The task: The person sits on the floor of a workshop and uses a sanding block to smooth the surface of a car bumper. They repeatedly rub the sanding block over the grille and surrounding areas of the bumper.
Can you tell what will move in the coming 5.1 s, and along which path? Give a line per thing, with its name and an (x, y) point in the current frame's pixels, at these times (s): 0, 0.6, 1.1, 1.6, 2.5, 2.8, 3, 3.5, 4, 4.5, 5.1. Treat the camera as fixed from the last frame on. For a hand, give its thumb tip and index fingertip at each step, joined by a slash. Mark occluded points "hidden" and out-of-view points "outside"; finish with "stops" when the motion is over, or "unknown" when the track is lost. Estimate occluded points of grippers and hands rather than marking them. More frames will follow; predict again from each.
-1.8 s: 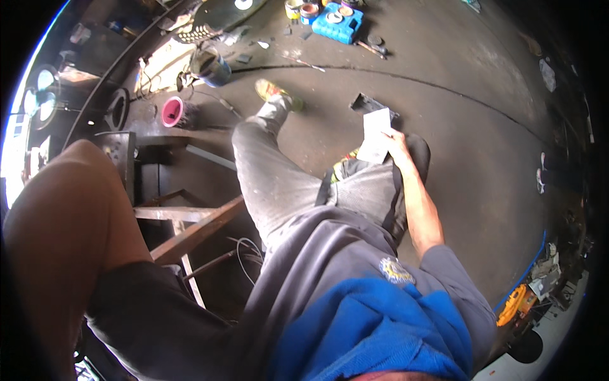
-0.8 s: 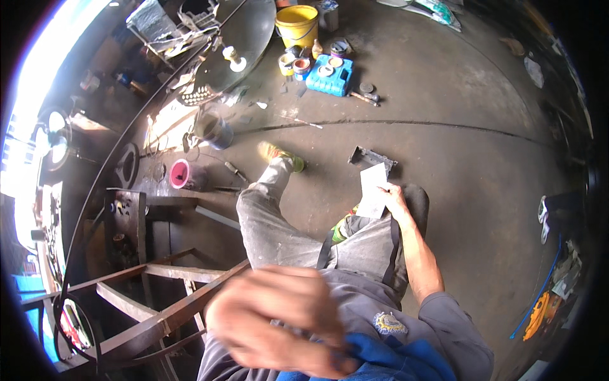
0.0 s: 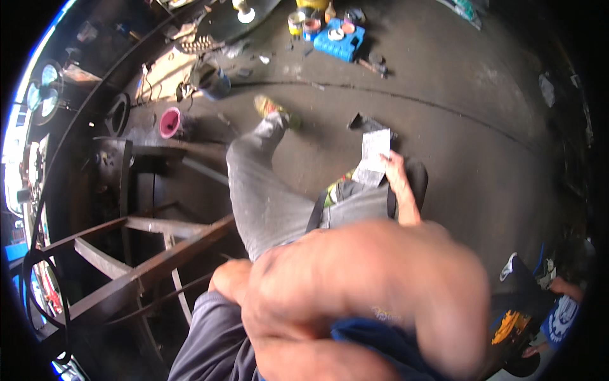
square metal putty plate: (376, 144) (354, 139) (361, 151) (357, 157) (310, 141) (307, 140) (307, 130) (320, 143) (300, 130) (286, 129) (259, 161)
thin metal scraper plate: (368, 172) (354, 182) (359, 193) (354, 190) (352, 168) (330, 161) (314, 157) (362, 119) (289, 177) (338, 181) (515, 161)
left hand: outside (312, 159)/(306, 148) (327, 343)/(350, 335) (324, 358)/(366, 353) (307, 144)/(308, 141) (308, 145)/(318, 137) (292, 128)/(312, 117) (315, 137)/(313, 128) (296, 134)/(312, 135) (273, 124)/(281, 132) (245, 155)/(248, 148)
right hand: (378, 156)/(377, 151) (357, 153)/(356, 150) (363, 166)/(362, 167) (359, 164)/(357, 165) (348, 169)/(359, 148) (329, 173)/(331, 151) (313, 160)/(316, 136) (363, 123)/(358, 126) (298, 182)/(279, 164) (339, 172)/(339, 157) (559, 215)/(536, 113)

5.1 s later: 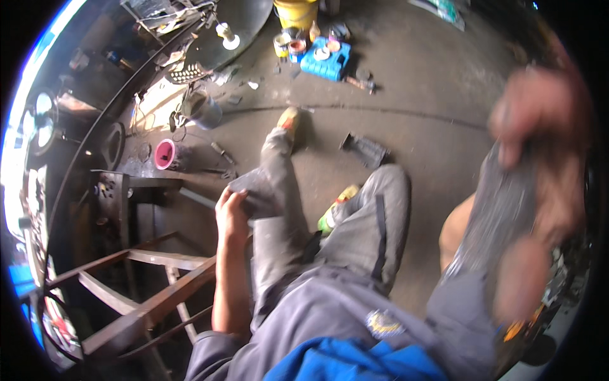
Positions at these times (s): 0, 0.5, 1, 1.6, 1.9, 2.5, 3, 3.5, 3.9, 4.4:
square metal putty plate: (255, 194) (221, 149) (278, 83) (267, 71) (267, 67) (266, 63) (270, 55) (270, 54) (286, 39) (282, 41)
thin metal scraper plate: (500, 214) (464, 64) (340, 56) (321, 58) (320, 55) (313, 56) (317, 54) (318, 49) (313, 40) (313, 49)
narrow metal putty stick: hidden hidden hidden (304, 47) (302, 42) (301, 47) (302, 46) (302, 36) (296, 28) (292, 38)
left hand: (240, 189)/(243, 182) (204, 142)/(208, 129) (266, 87)/(268, 83) (263, 71)/(263, 71) (261, 67)/(262, 67) (261, 63)/(260, 63) (266, 53)/(266, 54) (265, 51)/(262, 55) (280, 37)/(282, 38) (275, 37)/(277, 36)
right hand: (542, 266)/(527, 158) (510, 74)/(484, 14) unknown

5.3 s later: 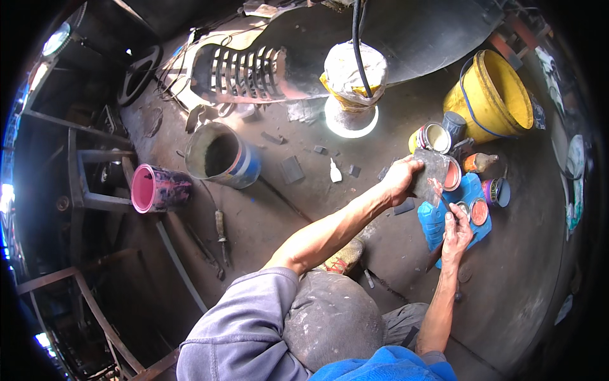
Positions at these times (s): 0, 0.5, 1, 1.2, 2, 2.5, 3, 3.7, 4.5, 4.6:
square metal putty plate: (428, 176) (422, 181) (417, 180) (416, 181) (424, 179) (412, 177) (413, 175) (397, 156) (374, 142) (375, 142)
thin metal scraper plate: (436, 253) (420, 253) (419, 261) (424, 255) (430, 256) (418, 248) (406, 243) (404, 246) (452, 173) (456, 175)
narrow metal putty stick: (443, 200) (440, 203) (432, 211) (444, 201) (448, 199) (438, 197) (434, 193) (429, 201) (439, 140) (441, 140)
left hand: (422, 163)/(429, 160) (413, 167)/(421, 166) (410, 167)/(417, 170) (410, 166)/(416, 170) (413, 166)/(420, 168) (404, 165)/(410, 167) (400, 166)/(408, 168) (384, 151)/(390, 150) (363, 138)/(363, 134) (365, 137)/(364, 133)
right hand: (449, 214)/(450, 204) (441, 217)/(443, 211) (438, 220)/(436, 210) (444, 216)/(445, 209) (453, 215)/(455, 207) (437, 209)/(441, 202) (429, 202)/(434, 195) (426, 206)/(431, 200) (447, 140)/(445, 139) (451, 141)/(448, 140)

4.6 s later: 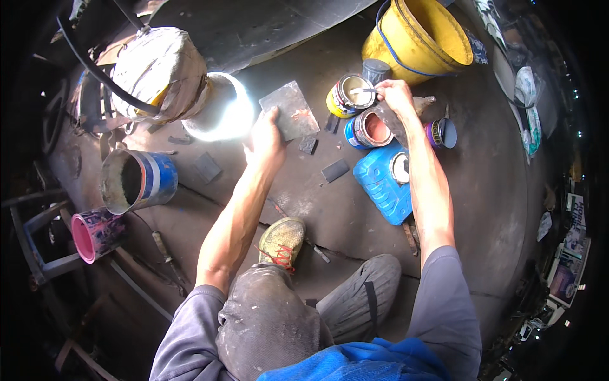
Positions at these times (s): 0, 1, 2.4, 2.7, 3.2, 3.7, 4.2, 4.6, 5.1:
square metal putty plate: (288, 111) (343, 99) (440, 143) hidden hidden hidden hidden hidden hidden
thin metal scraper plate: (392, 124) (397, 158) (313, 340) outside hidden hidden hidden hidden hidden
narrow metal putty stick: (365, 90) (376, 105) (470, 88) hidden hidden hidden hidden hidden hidden
left hand: (275, 109)/(275, 104) (328, 87)/(336, 83) (434, 120)/(436, 122) unknown
right hand: (379, 89)/(376, 88) (393, 113)/(390, 104) (291, 375)/(281, 353) outside/(493, 372) unknown

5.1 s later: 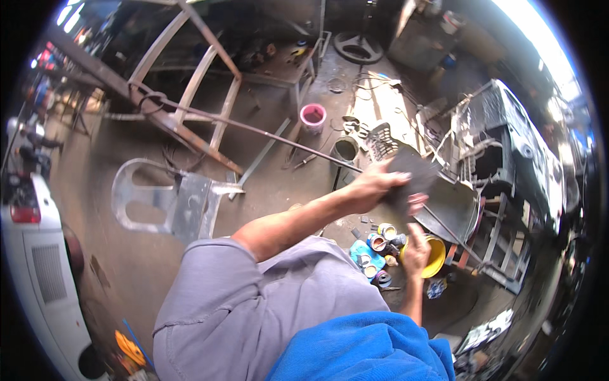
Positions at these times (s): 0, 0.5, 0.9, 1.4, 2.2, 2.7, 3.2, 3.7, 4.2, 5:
square metal putty plate: (409, 179) (273, 219) (261, 188) (263, 138) (336, 19) (377, 12) (413, 29) (454, 57) (456, 69) (455, 27)
thin metal scraper plate: (407, 233) (349, 220) (313, 177) (354, 139) (401, 116) (432, 41) (427, 46) (422, 50) (418, 55) (449, 20)
left hand: (406, 176)/(412, 166) (270, 221)/(274, 218) (264, 193)/(260, 191) (260, 137)/(261, 139) (334, 15)/(337, 20) (374, 8)/(379, 14) (413, 25)/(414, 32) (456, 54)/(455, 61) (460, 68)/(455, 73) (458, 28)/(457, 30)
right hand: (409, 237)/(408, 228) (351, 223)/(346, 217) (317, 179)/(310, 176) (356, 140)/(360, 136) (409, 116)/(407, 113) (440, 37)/(439, 41) outside (488, 12)/(487, 14) (417, 59)/(421, 62) (443, 20)/(453, 20)

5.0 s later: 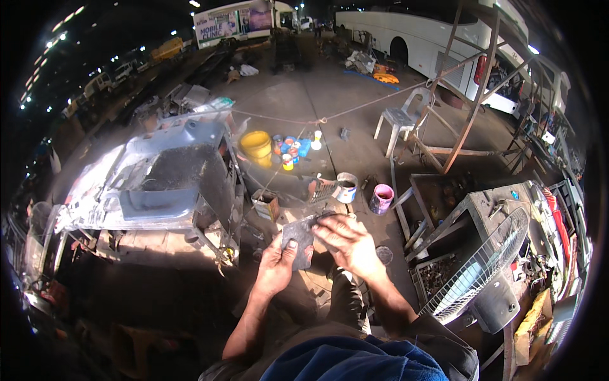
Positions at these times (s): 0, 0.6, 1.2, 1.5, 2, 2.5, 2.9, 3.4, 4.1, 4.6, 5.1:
square metal putty plate: (300, 244) (243, 237) (254, 259) (259, 259) (271, 262) (257, 259) (262, 262) stops
thin metal scraper plate: (325, 234) (291, 256) (296, 261) (297, 265) (292, 280) (301, 262) (303, 266) (309, 253) (310, 264) (303, 256) hidden
left hand: (293, 241)/(298, 231) (241, 242)/(238, 228) (253, 259)/(249, 248) (255, 262)/(252, 249) (270, 267)/(270, 253) (251, 259)/(246, 243) (259, 262)/(254, 249) (267, 262)/(266, 250) (263, 266)/(259, 252) (262, 268)/(258, 253) (263, 264)/(257, 247)
right hand: (334, 246)/(319, 229) (296, 272)/(284, 260) (311, 275)/(283, 260) (306, 281)/(283, 267) (304, 291)/(279, 275) (308, 273)/(286, 261) (308, 278)/(288, 268) (312, 267)/(301, 255) (314, 270)/(300, 267) (313, 279)/(292, 269) (322, 254)/(308, 243)

